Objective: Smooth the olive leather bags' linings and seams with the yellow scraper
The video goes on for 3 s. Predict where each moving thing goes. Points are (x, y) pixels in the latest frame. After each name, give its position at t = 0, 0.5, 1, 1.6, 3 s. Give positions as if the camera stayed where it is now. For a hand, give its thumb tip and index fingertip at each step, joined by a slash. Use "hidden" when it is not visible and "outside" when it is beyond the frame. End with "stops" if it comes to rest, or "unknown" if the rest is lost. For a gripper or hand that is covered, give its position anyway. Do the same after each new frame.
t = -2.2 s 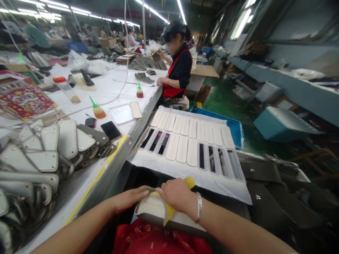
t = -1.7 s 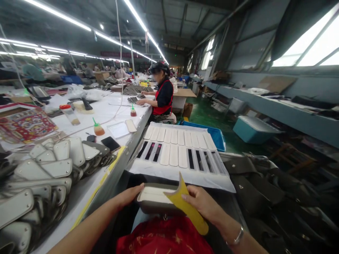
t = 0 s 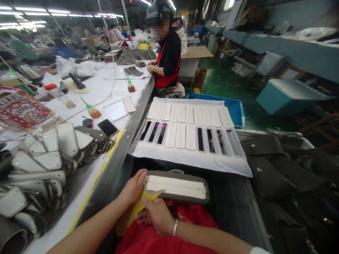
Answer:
yellow scraper: (136, 209) (139, 208) (149, 198) (163, 180) hidden
olive leather bag with white lining: (176, 187) (181, 190) (182, 190) (169, 193) (163, 187)
left hand: (145, 173)/(148, 170) (162, 176)/(158, 179) (163, 168)/(160, 172) (135, 185)/(141, 177) (135, 184)/(139, 174)
right hand: (141, 195)/(138, 201) (144, 198)/(142, 201) (143, 204)/(138, 220) (161, 181)/(158, 176) unknown

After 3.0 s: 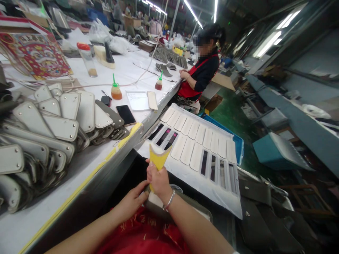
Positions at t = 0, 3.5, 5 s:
yellow scraper: hidden (245, 214) (92, 197)
left hand: (149, 193)/(153, 181) (165, 188)/(161, 183) (73, 184)/(94, 186)

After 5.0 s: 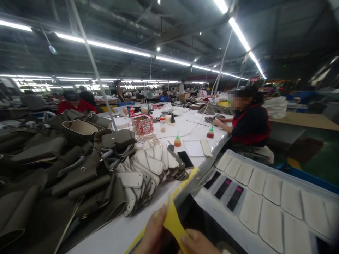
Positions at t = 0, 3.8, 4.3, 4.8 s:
right hand: (177, 231)/(178, 244) outside outside outside

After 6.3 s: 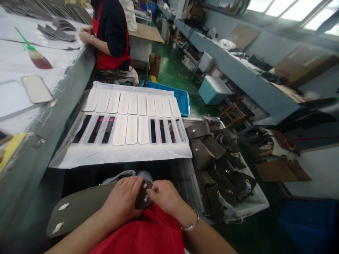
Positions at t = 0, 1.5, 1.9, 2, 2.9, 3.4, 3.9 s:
olive base panel with metal studs: (99, 202) (85, 206) (91, 207) (84, 207) (92, 202) (94, 200) (98, 201)
left hand: (139, 203)/(145, 182) (42, 209)/(37, 221) (41, 212)/(34, 222) (43, 212)/(33, 222) (43, 213)/(42, 208) (43, 215)/(58, 193) (46, 215)/(63, 195)

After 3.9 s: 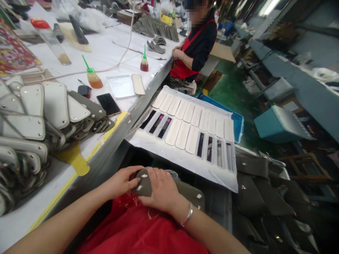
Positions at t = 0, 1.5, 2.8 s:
olive base panel with metal studs: (172, 192) (172, 199) (173, 200)
left hand: (140, 181)/(147, 171) (162, 215)/(178, 194) (142, 186)/(147, 174)
right hand: (140, 199)/(147, 172) (179, 219)/(176, 192) (206, 208)/(201, 192)

